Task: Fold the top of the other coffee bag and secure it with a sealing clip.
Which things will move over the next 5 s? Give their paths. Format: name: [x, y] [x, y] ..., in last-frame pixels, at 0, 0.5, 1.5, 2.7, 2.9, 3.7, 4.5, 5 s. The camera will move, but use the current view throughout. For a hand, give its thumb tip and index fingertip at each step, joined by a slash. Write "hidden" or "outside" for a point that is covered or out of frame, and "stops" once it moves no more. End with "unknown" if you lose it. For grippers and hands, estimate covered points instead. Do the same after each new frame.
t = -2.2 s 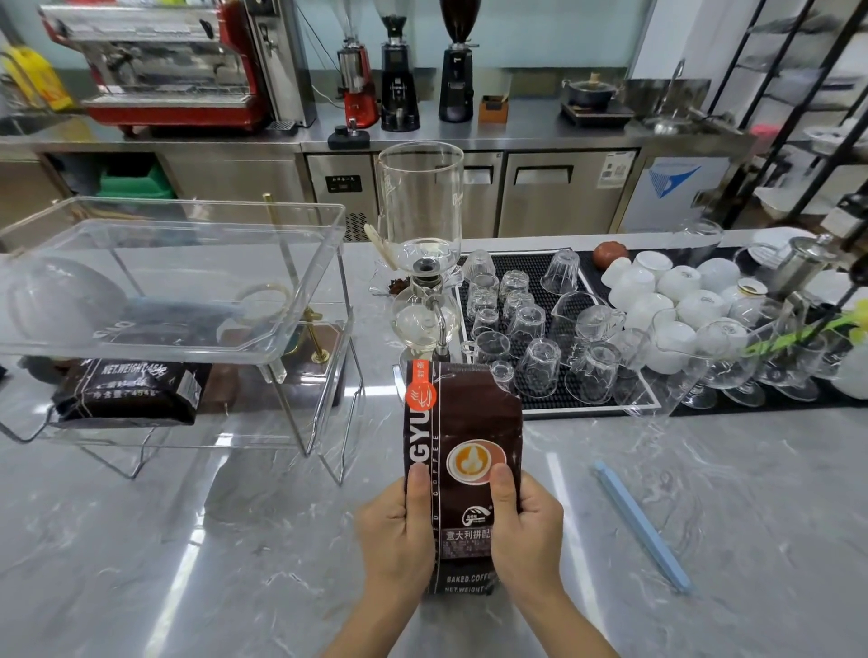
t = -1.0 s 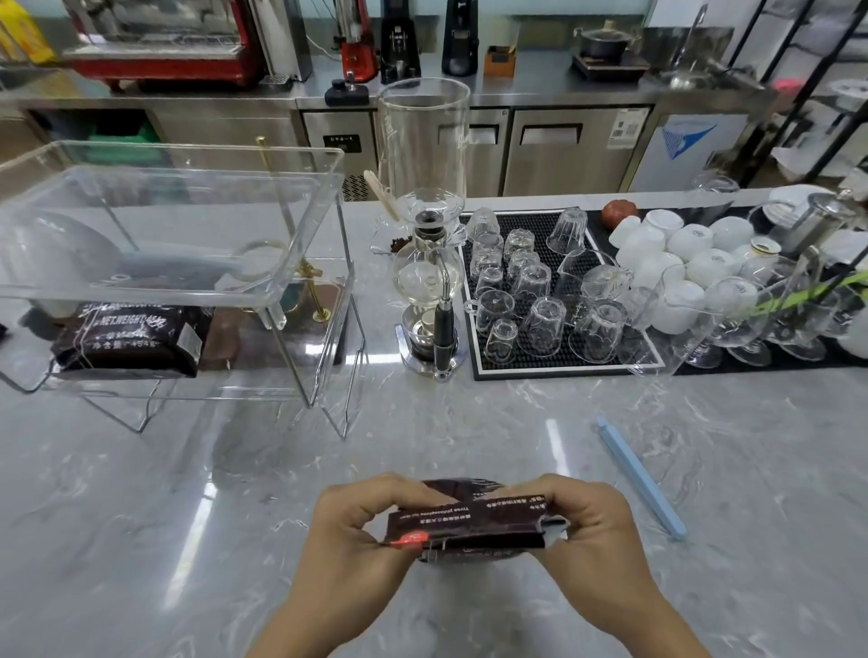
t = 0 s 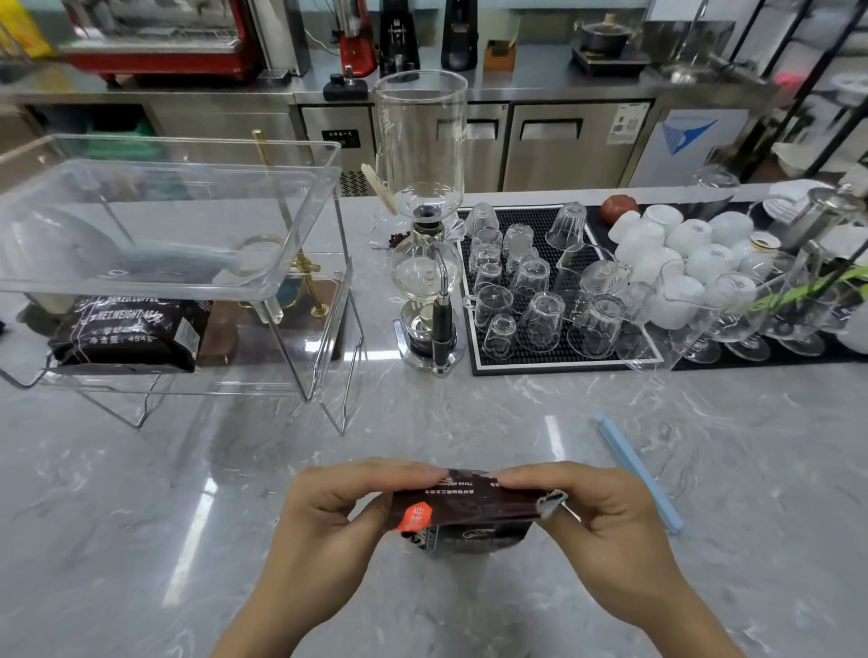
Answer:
dark brown coffee bag: [468, 513] [463, 516] [468, 519] [468, 511] [468, 512] [481, 500] [482, 498] [489, 493]
left hand: [403, 491]/[437, 472] [389, 479]/[421, 483] [462, 494]/[453, 483] [416, 448]/[425, 503] [418, 442]/[421, 496] [476, 438]/[482, 449] [485, 457]/[480, 455] [488, 445]/[473, 443]
right hand: [524, 494]/[505, 473] [536, 494]/[504, 475] [486, 499]/[484, 481] [512, 446]/[498, 499] [516, 445]/[506, 496] [512, 427]/[502, 467] [542, 412]/[514, 465] [561, 422]/[541, 443]

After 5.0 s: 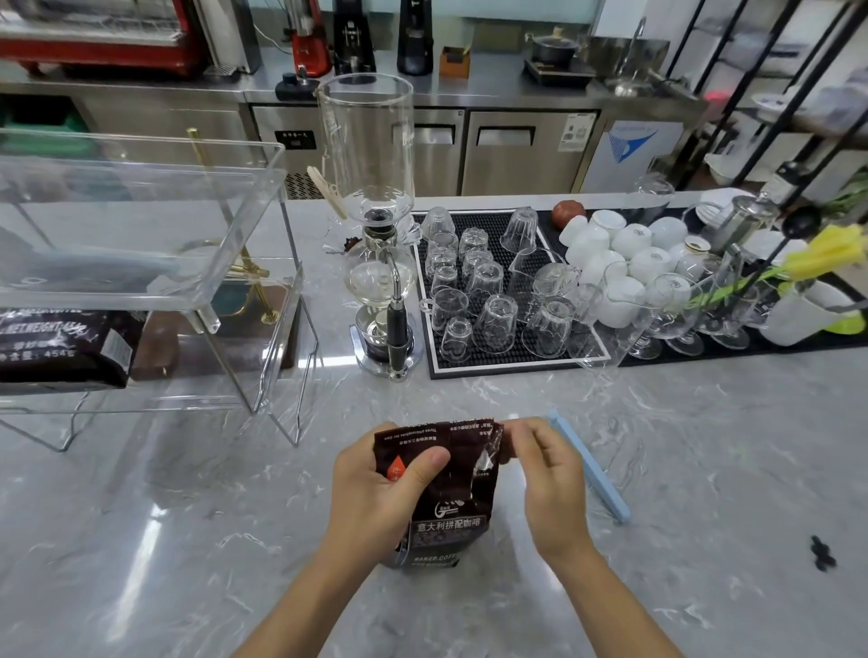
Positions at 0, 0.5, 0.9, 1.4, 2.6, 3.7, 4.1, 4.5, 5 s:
dark brown coffee bag: [443, 497] [442, 493] [442, 493] [444, 494] [441, 500] [441, 508] [439, 509] [430, 504] [426, 506]
light blue sealing clip: [591, 468] [590, 466] [587, 466] [578, 454] [461, 431] [431, 456] [424, 455] stops
left hand: [442, 449]/[428, 448] [444, 446]/[435, 441] [439, 449]/[431, 439] [440, 449]/[432, 443] [440, 452]/[432, 440] [448, 465]/[446, 442] [449, 466]/[442, 447] [402, 456]/[393, 448] [377, 459]/[378, 449]
right hand: [514, 422]/[495, 444] [580, 479]/[590, 462] [584, 474]/[585, 466] [574, 462]/[572, 455] [497, 438]/[478, 414] [458, 451]/[458, 385] [450, 449]/[454, 404] [456, 448]/[461, 411] [458, 452]/[460, 414]

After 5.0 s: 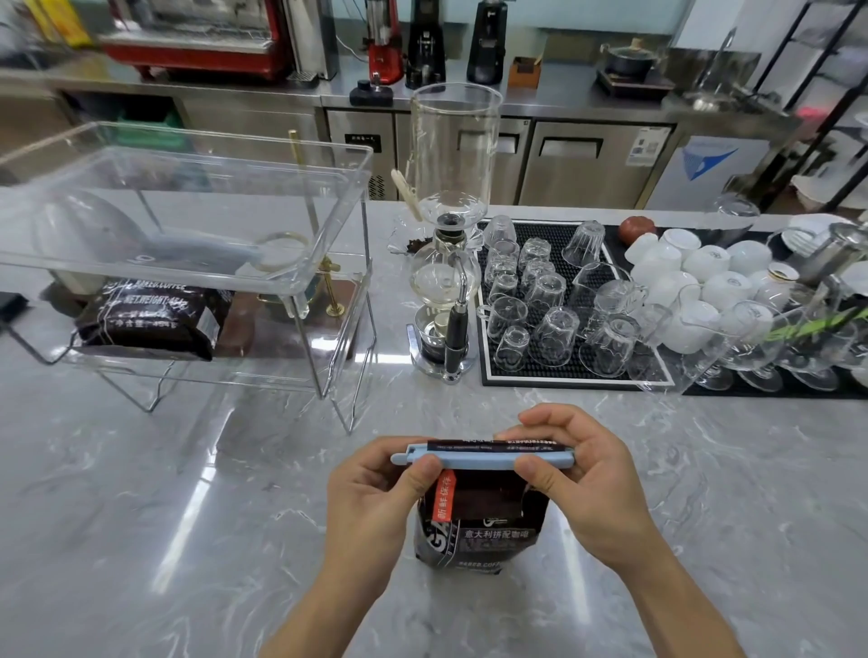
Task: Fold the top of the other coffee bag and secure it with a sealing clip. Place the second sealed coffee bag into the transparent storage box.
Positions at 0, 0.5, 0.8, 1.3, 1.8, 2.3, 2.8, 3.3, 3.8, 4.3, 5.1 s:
dark brown coffee bag: [481, 509] [481, 509] [480, 512] [484, 514] [487, 510] [485, 498] [483, 510] [483, 506] [477, 508] [412, 505] [184, 525]
light blue sealing clip: [484, 459] [484, 459] [482, 461] [484, 464] [486, 461] [483, 448] [483, 462] [488, 452] [484, 448] [409, 433] [155, 402]
left hand: [436, 456]/[438, 446] [432, 459]/[436, 448] [465, 467]/[451, 450] [476, 466]/[457, 463] [460, 473]/[470, 457] [451, 467]/[467, 456] [443, 481]/[455, 455] [432, 556]/[412, 495] [423, 563]/[410, 509] [363, 581]/[334, 520] [139, 592]/[67, 556]
right hand: [517, 460]/[521, 422] [508, 459]/[520, 429] [511, 466]/[517, 428] [497, 470]/[516, 445] [517, 483]/[499, 473] [513, 471]/[497, 466] [502, 500]/[507, 468] [487, 567]/[526, 506] [482, 576]/[520, 527] [428, 583]/[461, 521] outside/[251, 517]

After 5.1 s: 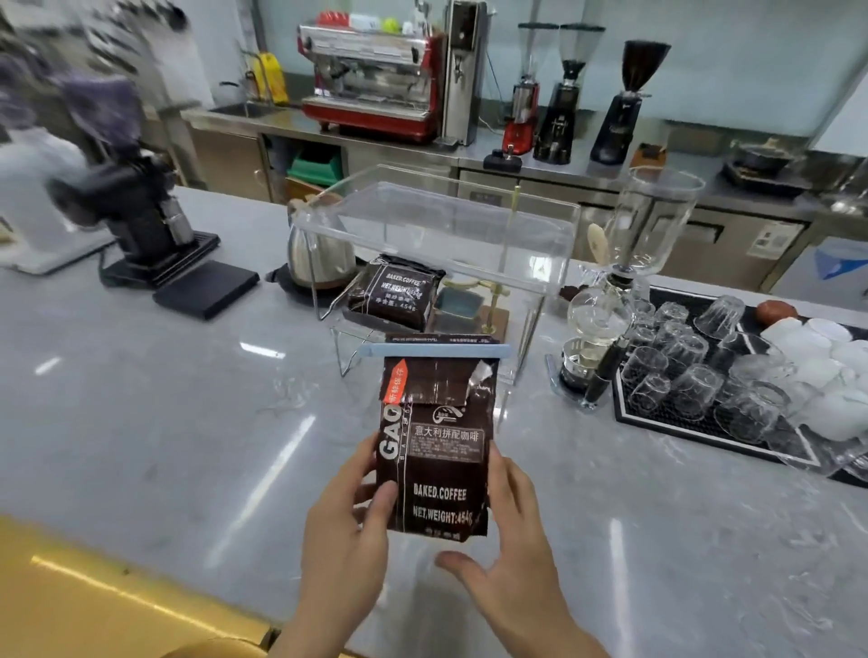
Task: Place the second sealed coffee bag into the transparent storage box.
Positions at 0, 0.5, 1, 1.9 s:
dark brown coffee bag: [437, 441] [425, 427] [447, 392] [461, 317]
light blue sealing clip: [434, 350] [424, 333] [459, 306] [468, 261]
left hand: [389, 484]/[391, 431] [382, 459]/[385, 410] [422, 499]/[401, 376] [425, 373]/[429, 320]
right hand: [432, 560]/[495, 444] [440, 517]/[471, 420] [445, 479]/[499, 382] [454, 373]/[495, 321]

